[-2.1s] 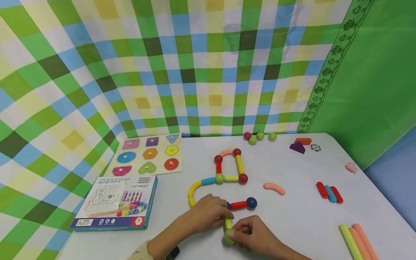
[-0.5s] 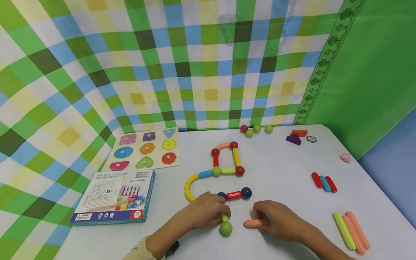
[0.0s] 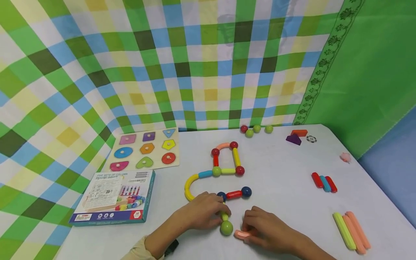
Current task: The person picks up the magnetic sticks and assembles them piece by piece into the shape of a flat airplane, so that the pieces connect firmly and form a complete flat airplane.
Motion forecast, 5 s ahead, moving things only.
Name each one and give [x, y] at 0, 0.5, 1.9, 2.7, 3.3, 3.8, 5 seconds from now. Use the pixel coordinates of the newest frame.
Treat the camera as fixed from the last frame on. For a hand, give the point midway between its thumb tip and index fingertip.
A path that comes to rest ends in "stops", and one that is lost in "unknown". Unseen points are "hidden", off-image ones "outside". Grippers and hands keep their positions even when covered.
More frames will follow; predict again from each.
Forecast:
long lime green magnetic stick: [344, 230] [344, 230] [344, 230] [344, 230] [344, 230] [341, 234] [253, 216]
left hand: [229, 221] [230, 220] [232, 236] [233, 238] [233, 239] [234, 234] [239, 201]
right hand: [246, 239] [239, 240] [320, 180] [320, 188] [336, 221] [330, 224] [252, 206]

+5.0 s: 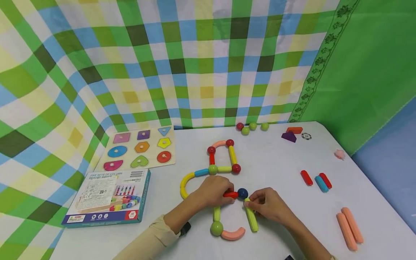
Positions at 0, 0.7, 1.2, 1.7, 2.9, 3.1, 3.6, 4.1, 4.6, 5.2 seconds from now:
long lime green magnetic stick: [251, 215] [249, 214] [247, 213] [244, 211] stops
green magnetic ball: [265, 126] [265, 126] [265, 126] [265, 126] [263, 136] [255, 152] [251, 217] [244, 228] stops
left hand: [236, 199] [239, 207] [234, 237] [231, 240] [229, 242] stops
right hand: [249, 204] [248, 202] [247, 202] [248, 196] [264, 137] [256, 153] [251, 216] [244, 227] [247, 210] [243, 209]

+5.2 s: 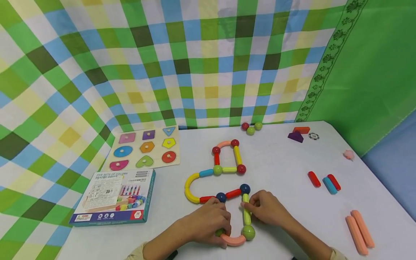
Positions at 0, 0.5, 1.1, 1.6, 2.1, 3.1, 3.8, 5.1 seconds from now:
curved peach magnetic stick: [234, 241] [233, 245] [234, 248] [238, 248] [235, 250] stops
long lime green magnetic stick: [246, 210] [247, 213] [249, 217] [252, 218] [250, 220] [250, 223] stops
green magnetic ball: [248, 232] [249, 236] [251, 241] [256, 241] [253, 246] [252, 247] stops
left hand: [232, 244] [230, 218] unknown
right hand: [249, 210] [250, 213] [252, 217] [254, 218] [253, 222] [246, 204] [294, 178] unknown

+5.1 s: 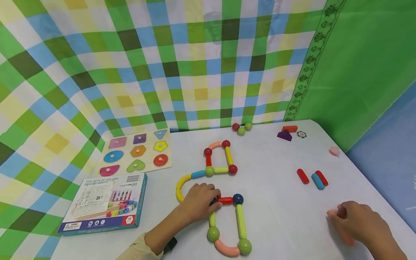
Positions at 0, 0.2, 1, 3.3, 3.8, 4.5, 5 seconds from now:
long peach magnetic stick: hidden [323, 215] [246, 179] [247, 182] stops
long peach magnetic stick: [347, 218] [347, 218] [347, 218] [320, 208] [255, 201] [254, 201] [254, 198]
left hand: [223, 204] [224, 204] [224, 204] [225, 206] [228, 205] [235, 204] [237, 205]

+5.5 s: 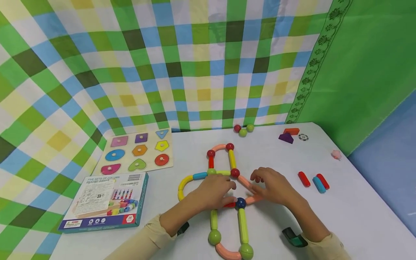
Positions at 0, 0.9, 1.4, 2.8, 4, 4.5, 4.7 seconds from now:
long peach magnetic stick: [247, 183] [247, 180] [249, 175] [254, 176] stops
green magnetic ball: [242, 132] [242, 132] [242, 132] [243, 132] [277, 174] [273, 177] [273, 177]
left hand: [238, 195] [232, 174] [233, 175] [235, 176] [248, 177] [248, 176] [252, 178]
right hand: [253, 186] [250, 183] [252, 177] [248, 132] [277, 177] [274, 180] [274, 180]

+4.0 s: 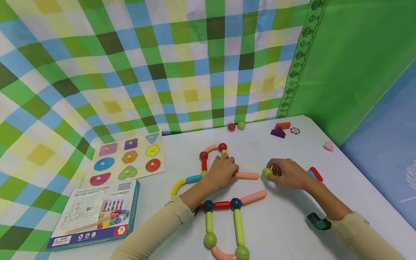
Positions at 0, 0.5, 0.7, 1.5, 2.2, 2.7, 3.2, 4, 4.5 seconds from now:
curved peach magnetic stick: [223, 256] [223, 256] [223, 256] [223, 256] [223, 256] [223, 256] [230, 244] [228, 239] [228, 238]
long lime green magnetic stick: [239, 227] [239, 227] [239, 227] [239, 227] [239, 227] [239, 227] [240, 213] [238, 209] [237, 209]
green magnetic ball: [242, 253] [242, 253] [242, 253] [242, 253] [242, 253] [242, 253] [247, 236] [244, 231] [244, 231]
long peach magnetic stick: [247, 176] [247, 176] [247, 176] [247, 176] [245, 178] [244, 176] [239, 170] stops
long peach magnetic stick: [254, 197] [254, 197] [254, 197] [251, 192] [249, 189] [248, 188] [245, 181] stops
green magnetic ball: [267, 172] [264, 175] [264, 176] [263, 177] [262, 181] [261, 177] [256, 171] stops
green magnetic ball: [210, 240] [210, 240] [210, 240] [210, 240] [210, 240] [210, 240] [215, 231] [213, 225] [213, 226]
multicolored magnetic stick and ball assembly: [205, 175] [205, 175] [205, 175] [205, 175] [203, 176] [202, 175] [200, 171] [200, 168] [200, 168]
left hand: [240, 176] [240, 176] [243, 177] [245, 201] [243, 197] [203, 174] [192, 178] [193, 174] [219, 168]
right hand: [270, 174] [266, 178] [266, 178] [266, 179] [265, 183] [264, 180] [259, 172] [261, 169] [300, 171]

